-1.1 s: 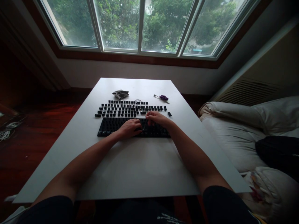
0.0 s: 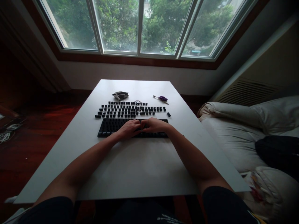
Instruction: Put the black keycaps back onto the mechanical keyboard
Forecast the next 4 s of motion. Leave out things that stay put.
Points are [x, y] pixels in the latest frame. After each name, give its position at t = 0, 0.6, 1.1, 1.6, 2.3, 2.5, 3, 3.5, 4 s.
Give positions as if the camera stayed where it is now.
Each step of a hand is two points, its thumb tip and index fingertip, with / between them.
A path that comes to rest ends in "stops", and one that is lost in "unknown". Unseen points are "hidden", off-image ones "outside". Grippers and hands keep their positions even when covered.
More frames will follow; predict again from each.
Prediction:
wire keycap puller: [143, 126] [144, 124] [145, 121] [150, 114] [156, 109] [156, 108] [157, 107] [158, 108] [159, 105]
wide black keycap: hidden hidden [142, 122] [133, 115] [141, 116] stops
left hand: [142, 131]/[141, 130] [142, 129]/[142, 128] [141, 126]/[141, 124] [134, 115]/[133, 114] [139, 116]/[139, 116] stops
right hand: [145, 131]/[143, 130] [145, 127]/[145, 126] [147, 125]/[146, 124] [151, 116]/[150, 115] [155, 108]/[154, 108] [155, 108]/[154, 106] [155, 107]/[154, 106] [156, 107]/[153, 104] [160, 103]/[156, 101]

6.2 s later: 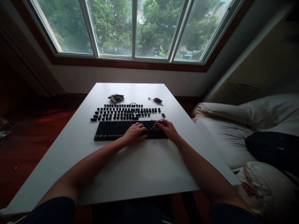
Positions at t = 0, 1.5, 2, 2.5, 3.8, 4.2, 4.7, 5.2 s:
small black keycap: [152, 128] [140, 120] [141, 116] [142, 116] stops
left hand: [147, 137]/[147, 132] [143, 122]/[144, 120] [142, 118]/[142, 117] [142, 118]/[142, 116] [152, 139]/[153, 134] [151, 139]/[152, 135] [152, 138]/[151, 135] [152, 133]/[153, 129]
right hand: [158, 124]/[157, 123] [160, 120]/[161, 122] [164, 119]/[165, 120] [164, 120]/[164, 120] [159, 127]/[157, 127] [157, 132]/[154, 129] [158, 128]/[157, 127] [159, 124]/[158, 123]

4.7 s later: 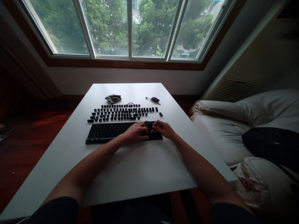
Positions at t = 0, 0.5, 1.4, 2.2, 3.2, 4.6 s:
small black keycap: hidden [150, 126] [151, 128] [143, 115] stops
left hand: [148, 138]/[147, 134] [149, 132]/[149, 128] [150, 133]/[153, 131] [143, 117]/[144, 115] [143, 118]/[143, 117] [151, 135]/[151, 131]
right hand: [154, 127]/[154, 126] [154, 123]/[154, 122] [154, 122]/[155, 123] [156, 121]/[157, 122] [158, 121]/[159, 122] [158, 123]/[159, 122]

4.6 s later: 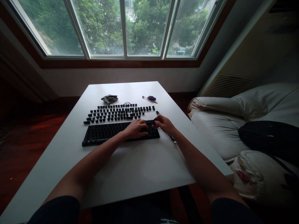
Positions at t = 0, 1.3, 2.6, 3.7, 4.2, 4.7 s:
small black keycap: hidden [151, 130] [150, 125] [143, 115] stops
left hand: [148, 134]/[148, 130] [148, 137]/[148, 130] [149, 130]/[151, 128] [143, 114]/[144, 114] [145, 115]/[145, 117] [144, 115]/[145, 116]

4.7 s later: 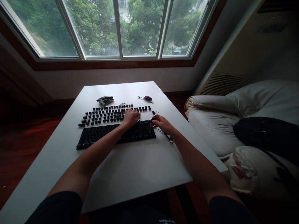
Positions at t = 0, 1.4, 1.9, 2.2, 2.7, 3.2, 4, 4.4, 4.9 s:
wire keycap puller: [152, 121] [151, 126] [156, 121] [154, 119] [152, 120] [152, 122] [152, 121] [158, 118] [159, 117]
small black keycap: hidden hidden [151, 128] [147, 124] [147, 124] [148, 125] [141, 117] [143, 114] [143, 114]
left hand: [140, 116]/[140, 117] [147, 137]/[147, 130] [147, 137]/[147, 130] [146, 129]/[145, 126] [146, 128]/[147, 122] [147, 131]/[149, 128] [142, 120]/[144, 116] [143, 116]/[144, 115] [143, 117]/[143, 115]
right hand: [151, 121]/[153, 120] [151, 129]/[150, 127] [153, 124]/[155, 122] [150, 124]/[152, 122] [149, 120]/[153, 120] [149, 122]/[152, 122] [151, 121]/[154, 120] [155, 117]/[158, 116] [156, 116]/[158, 116]

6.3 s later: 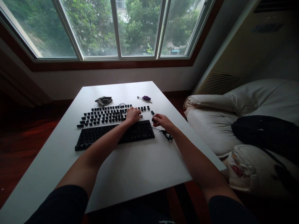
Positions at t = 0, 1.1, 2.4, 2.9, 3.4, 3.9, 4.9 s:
wire keycap puller: [155, 118] [155, 115] [153, 121] [153, 121] [155, 127] [155, 128] [150, 129]
left hand: [141, 116]/[141, 115] [142, 118]/[142, 118] [146, 138]/[150, 137] stops
right hand: [152, 118]/[153, 120] [154, 116]/[154, 117] [151, 120]/[153, 123] [152, 122]/[153, 123] [157, 126]/[154, 126] [158, 128]/[155, 127] [151, 131]/[148, 131]

